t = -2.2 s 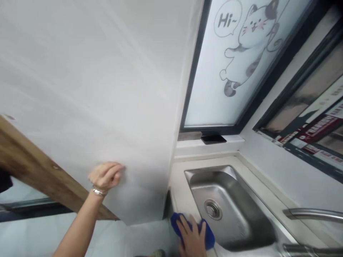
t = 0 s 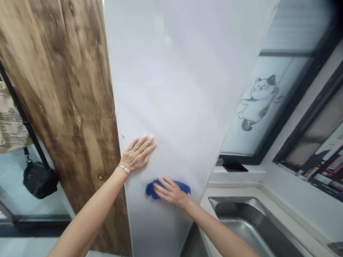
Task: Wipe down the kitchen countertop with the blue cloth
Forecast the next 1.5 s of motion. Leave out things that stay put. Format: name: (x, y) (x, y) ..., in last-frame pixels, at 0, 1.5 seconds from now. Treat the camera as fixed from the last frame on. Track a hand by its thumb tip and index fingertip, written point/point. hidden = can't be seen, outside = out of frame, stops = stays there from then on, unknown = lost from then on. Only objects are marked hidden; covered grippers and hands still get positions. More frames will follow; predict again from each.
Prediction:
blue cloth: (167, 188) (125, 70)
left hand: (147, 153)/(157, 144) (140, 156)/(145, 145)
right hand: (162, 194)/(154, 192) (109, 81)/(105, 52)

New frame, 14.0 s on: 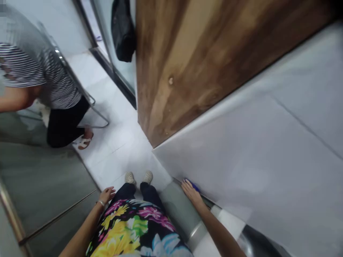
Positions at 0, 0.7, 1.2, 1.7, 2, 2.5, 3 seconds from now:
blue cloth: (192, 186) (228, 209) (250, 233) (232, 251) (244, 231) (262, 202) (258, 201)
right hand: (186, 191)/(180, 186) (213, 207)/(207, 196) (249, 243)/(269, 240) (214, 230)/(239, 241) (231, 220)/(250, 219) (250, 194)/(265, 192) (243, 193)/(257, 189)

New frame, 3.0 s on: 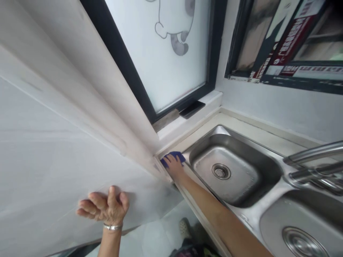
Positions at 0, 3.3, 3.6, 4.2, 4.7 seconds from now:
blue cloth: (173, 158) (194, 195) (232, 241) outside (231, 214)
left hand: (123, 192)/(112, 187) (146, 200)/(146, 194) (200, 209)/(209, 202) (219, 204)/(224, 193) (216, 198)/(222, 192)
right hand: (168, 168)/(164, 159) (195, 210)/(190, 194) outside/(228, 237) outside (211, 213)/(221, 202)

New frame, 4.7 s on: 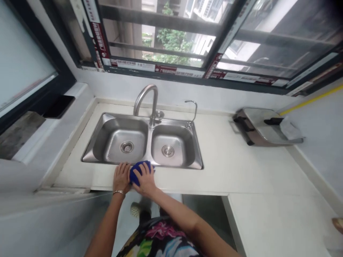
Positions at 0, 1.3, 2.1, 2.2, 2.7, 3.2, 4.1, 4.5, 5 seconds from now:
blue cloth: (140, 171) (251, 167) (214, 157) (215, 165) (210, 155) (201, 123) (203, 131) (210, 141) (190, 116)
left hand: (129, 172)/(131, 165) (145, 167)/(132, 162) (144, 167)/(132, 163) (144, 167)/(132, 163) (143, 168)/(132, 164) (143, 168)/(132, 164) stops
right hand: (132, 185)/(133, 171) (243, 168)/(250, 162) (208, 163)/(209, 154) (213, 174)/(213, 163) (209, 164)/(207, 154) (196, 127)/(198, 121) (199, 136)/(201, 128) (211, 145)/(208, 136) (191, 118)/(192, 113)

